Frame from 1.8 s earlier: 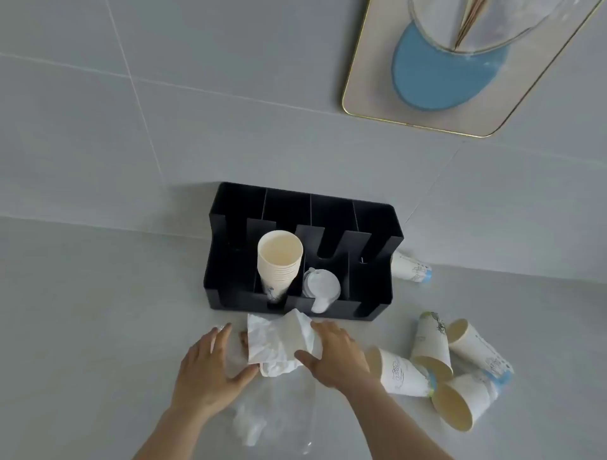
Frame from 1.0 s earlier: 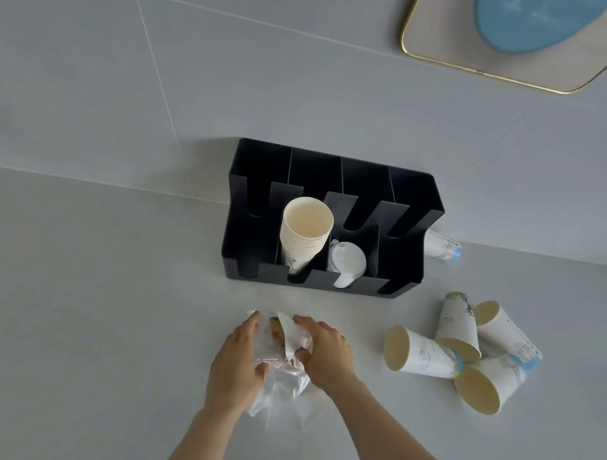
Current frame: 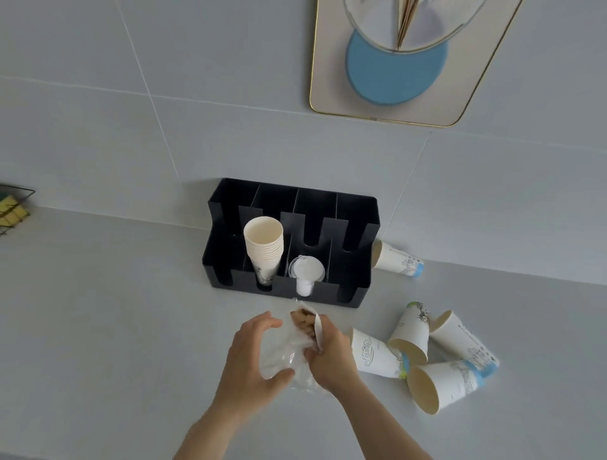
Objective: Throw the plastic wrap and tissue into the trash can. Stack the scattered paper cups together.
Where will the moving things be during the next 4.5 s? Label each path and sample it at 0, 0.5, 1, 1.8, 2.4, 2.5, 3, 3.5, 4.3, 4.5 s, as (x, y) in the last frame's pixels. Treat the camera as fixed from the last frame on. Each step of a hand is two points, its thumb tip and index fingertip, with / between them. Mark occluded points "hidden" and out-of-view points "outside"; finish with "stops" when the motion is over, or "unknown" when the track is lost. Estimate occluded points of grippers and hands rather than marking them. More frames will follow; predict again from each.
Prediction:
crumpled plastic wrap and tissue: (298, 346) (293, 370) (166, 417) outside outside outside outside outside stops
left hand: (292, 373)/(283, 327) (290, 393)/(283, 370) (145, 456)/(147, 427) outside outside outside outside outside outside outside
right hand: (312, 354)/(304, 324) (291, 397)/(279, 351) outside/(168, 400) outside outside outside outside outside outside outside

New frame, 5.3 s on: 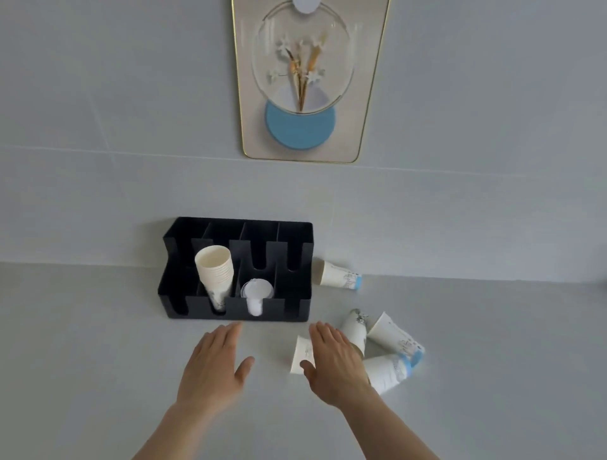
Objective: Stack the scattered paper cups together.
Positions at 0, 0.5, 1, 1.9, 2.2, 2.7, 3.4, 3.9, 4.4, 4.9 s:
paper cup with blue-green base: (303, 356) (303, 356) (303, 356) (277, 361) (273, 368) (264, 371) (285, 361) (289, 360) (288, 365) (277, 367)
paper cup with blue base: (387, 371) (387, 371) (387, 371) (332, 335) (288, 321) (273, 359) (287, 359) (291, 358) hidden hidden
paper cup with green base: (354, 330) (354, 330) (354, 330) (354, 330) (354, 330) (354, 330) (349, 331) (340, 334) (298, 332) (285, 350)
left hand: (253, 351)/(238, 316) (307, 364)/(295, 326) (304, 378)/(310, 329) (291, 381)/(279, 319) (283, 384)/(268, 328) (284, 385)/(260, 319) (298, 381)/(282, 331) (304, 380)/(287, 327) (303, 377)/(279, 316) (298, 374)/(279, 322)
right hand: (301, 355)/(311, 321) (360, 391)/(361, 348) (374, 409)/(361, 353) (313, 344)/(339, 306) (276, 333)/(300, 286) (263, 373)/(286, 323) (354, 359)/(353, 339) (356, 326)/(349, 319) (316, 308)/(310, 303) (286, 359)/(293, 325)

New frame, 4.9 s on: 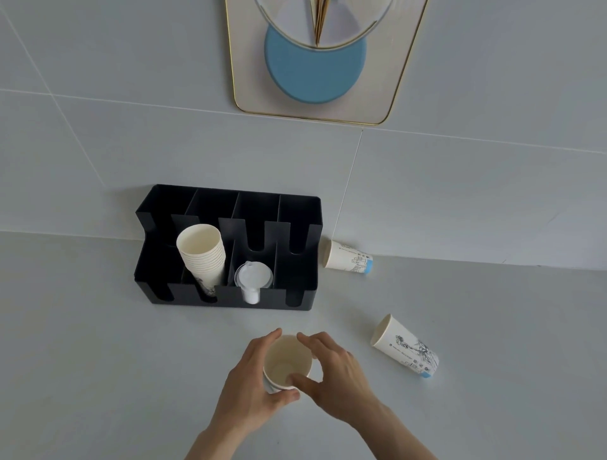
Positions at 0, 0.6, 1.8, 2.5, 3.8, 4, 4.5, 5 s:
paper cup with blue-green base: (277, 381) (301, 372) (316, 371) (321, 332) (305, 340) (297, 345) (292, 355) (298, 357)
paper cup with green base: (287, 361) (310, 356) hidden hidden hidden hidden hidden hidden
paper cup with blue base: (405, 346) (383, 353) (329, 348) (328, 320) (313, 323) (303, 330) hidden hidden
paper cup with blue base: (348, 258) (348, 258) (348, 258) (348, 258) (351, 285) (337, 288) (304, 321) (302, 338)
left hand: (303, 396)/(280, 329) (320, 394)/(304, 329) (344, 381)/(307, 312) (339, 356)/(311, 304) (325, 363)/(303, 304) (316, 370)/(296, 308) (302, 369)/(282, 311) (289, 332)/(284, 316)
right hand: (288, 376)/(297, 330) (369, 364)/(392, 321) (323, 370)/(334, 318) (356, 281)/(364, 260) (344, 297)/(359, 265) (331, 303)/(347, 269) (296, 344)/(316, 300) (312, 349)/(325, 317)

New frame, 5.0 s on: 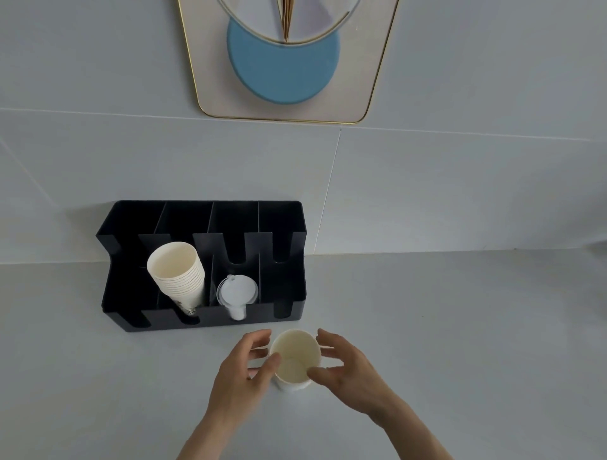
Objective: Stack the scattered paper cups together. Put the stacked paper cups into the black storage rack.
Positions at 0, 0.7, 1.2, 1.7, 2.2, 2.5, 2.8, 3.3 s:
paper cup with blue-green base: (293, 379) (293, 379) (289, 371) (246, 299) (173, 242) (153, 248) (161, 260) (170, 275)
paper cup with blue base: (295, 357) (294, 357) (291, 342) (244, 261) (162, 195) (142, 203) (154, 225) (167, 249)
left hand: (281, 355)/(275, 336) (270, 356)/(273, 356) (264, 340)/(272, 347) (216, 258)/(223, 270) (129, 191)/(140, 201) (113, 196)/(125, 205) (127, 221)/(136, 228) (139, 251)/(147, 251)
right hand: (307, 369)/(317, 331) (322, 359)/(311, 361) (320, 341)/(308, 345) (278, 254)/(269, 264) (197, 187)/(197, 201) (177, 197)/(178, 210) (184, 220)/(182, 228) (197, 251)/(191, 252)

